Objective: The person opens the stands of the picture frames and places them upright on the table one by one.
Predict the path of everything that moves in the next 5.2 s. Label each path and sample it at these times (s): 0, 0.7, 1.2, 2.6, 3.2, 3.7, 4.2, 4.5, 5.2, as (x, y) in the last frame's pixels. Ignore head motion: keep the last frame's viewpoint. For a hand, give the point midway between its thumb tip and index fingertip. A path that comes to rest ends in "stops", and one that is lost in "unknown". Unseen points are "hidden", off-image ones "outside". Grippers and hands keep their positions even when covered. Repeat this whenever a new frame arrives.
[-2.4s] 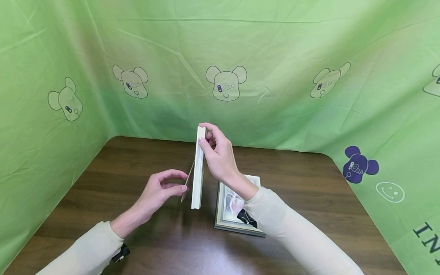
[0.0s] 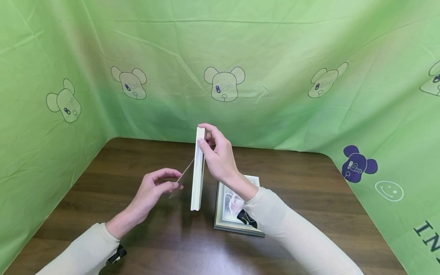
left hand: (190, 179) (188, 176) (187, 177) (188, 174) (199, 184) (204, 187) (205, 184) stops

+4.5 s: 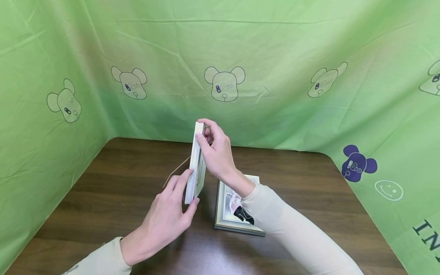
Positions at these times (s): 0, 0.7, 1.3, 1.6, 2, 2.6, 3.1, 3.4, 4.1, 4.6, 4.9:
left hand: (207, 184) (207, 182) (207, 181) (205, 181) (202, 181) (199, 179) (197, 179) (196, 178) stops

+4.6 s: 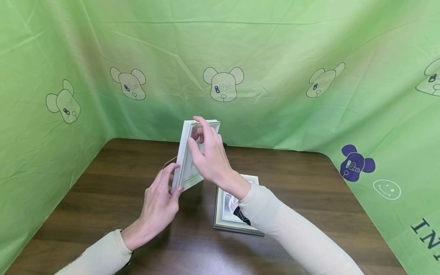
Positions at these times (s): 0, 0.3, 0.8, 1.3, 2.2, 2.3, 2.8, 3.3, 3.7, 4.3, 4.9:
white picture frame with plant illustration: (196, 154) (196, 153) (193, 151) (191, 150) (191, 150) (190, 150) (191, 152) (190, 153) (188, 154) (186, 155) (185, 157)
left hand: (193, 177) (192, 176) (188, 174) (185, 173) (182, 172) (182, 172) (181, 172) (180, 172) (176, 173) (174, 172) (172, 172)
right hand: (202, 128) (206, 128) (211, 130) (220, 130) (227, 129) (228, 130) (227, 130) (226, 130) (225, 132) (224, 135) (222, 140)

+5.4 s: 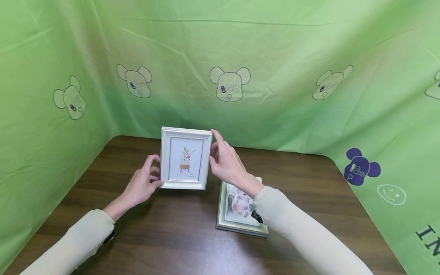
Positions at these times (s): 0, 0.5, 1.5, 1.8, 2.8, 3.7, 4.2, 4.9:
left hand: (174, 171) (173, 173) (174, 174) (173, 175) (173, 175) (170, 175) (165, 177) (191, 189)
right hand: (223, 144) (219, 145) (218, 146) (218, 146) (217, 147) (219, 147) (225, 148) (237, 153)

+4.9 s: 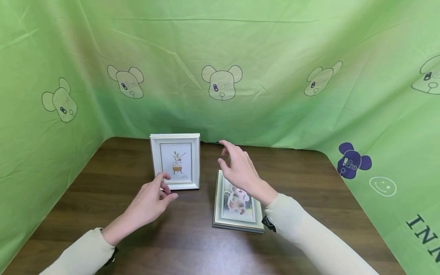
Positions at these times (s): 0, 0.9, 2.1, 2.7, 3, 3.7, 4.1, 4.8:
left hand: (186, 188) (217, 193) (227, 202) (231, 208) (231, 209) (231, 210) (230, 210) (229, 206)
right hand: (231, 151) (246, 159) (267, 177) (266, 180) (266, 180) (266, 183) stops

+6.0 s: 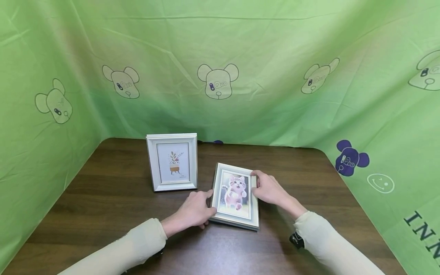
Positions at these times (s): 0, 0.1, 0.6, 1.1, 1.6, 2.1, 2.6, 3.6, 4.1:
white picture frame with kitten photo: (234, 194) (234, 193) (234, 190) (234, 189) (234, 188) (234, 187) (235, 186) stops
left hand: (224, 199) (225, 198) (225, 195) (225, 193) (226, 193) (228, 192) (229, 192) stops

